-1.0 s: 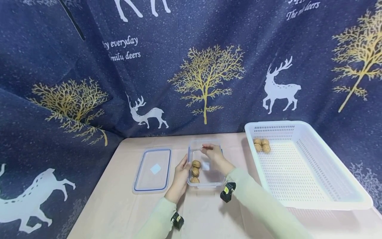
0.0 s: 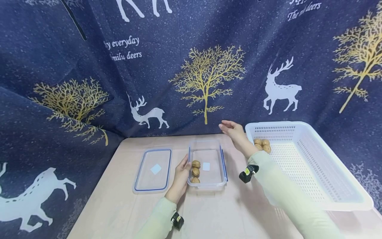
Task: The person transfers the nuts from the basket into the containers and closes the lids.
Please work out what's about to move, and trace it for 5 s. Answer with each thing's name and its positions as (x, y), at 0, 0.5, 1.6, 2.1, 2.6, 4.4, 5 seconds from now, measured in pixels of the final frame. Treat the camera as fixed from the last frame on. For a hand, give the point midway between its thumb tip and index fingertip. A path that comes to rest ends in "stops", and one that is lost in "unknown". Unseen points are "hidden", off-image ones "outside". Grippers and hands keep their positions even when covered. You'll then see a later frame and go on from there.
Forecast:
brown walnut: (266, 143) (266, 143) (266, 143) (266, 143) (266, 143) (267, 136) (266, 128)
right hand: (221, 123) (235, 117) (266, 123) (269, 131) (267, 137) (265, 134) (267, 126)

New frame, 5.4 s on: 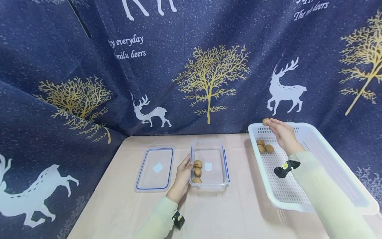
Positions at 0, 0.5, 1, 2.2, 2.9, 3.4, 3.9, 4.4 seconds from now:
brown walnut: (266, 122) (252, 117) (232, 118) (204, 142) (201, 153) (202, 154) (197, 156) (197, 156)
right hand: (267, 119) (253, 114) (235, 117) (205, 141) (202, 152) (202, 153) (203, 153) (204, 145)

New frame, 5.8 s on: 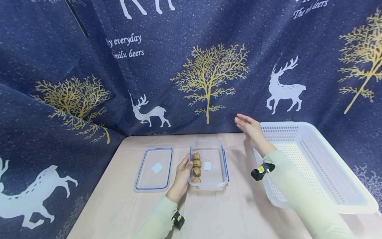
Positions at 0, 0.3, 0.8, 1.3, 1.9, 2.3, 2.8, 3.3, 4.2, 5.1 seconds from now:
brown walnut: (268, 148) (268, 148) (268, 148) (268, 148) (268, 148) (268, 148) (268, 147) (268, 148) hidden (266, 127)
right hand: (237, 117) (248, 116) (261, 118) (272, 125) (274, 135) (272, 141) (269, 146) (267, 147) unknown

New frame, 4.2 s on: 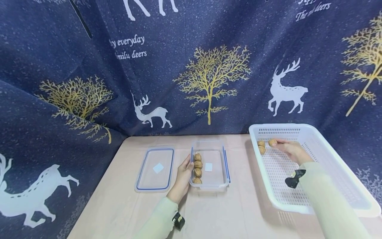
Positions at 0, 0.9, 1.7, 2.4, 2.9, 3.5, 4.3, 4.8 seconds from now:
brown walnut: hidden (267, 128) (245, 122) (224, 125) (214, 136) (207, 151) (204, 155) (205, 158)

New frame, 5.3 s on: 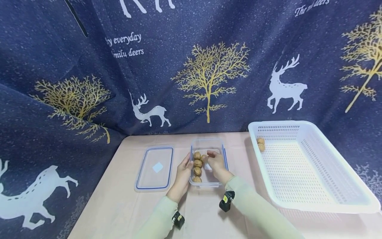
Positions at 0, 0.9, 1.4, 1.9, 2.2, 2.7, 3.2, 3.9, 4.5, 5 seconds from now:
right hand: (205, 156) (210, 137) (222, 123) (241, 115) (251, 114) (263, 120) (265, 128) (263, 139) stops

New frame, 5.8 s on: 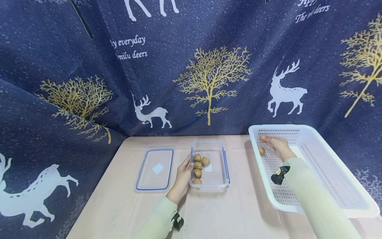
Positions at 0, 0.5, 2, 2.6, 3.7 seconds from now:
brown walnut: (263, 139) (262, 133) (244, 124) (227, 130) (208, 151)
right hand: (263, 137) (261, 132) (247, 122) (229, 129) (209, 150)

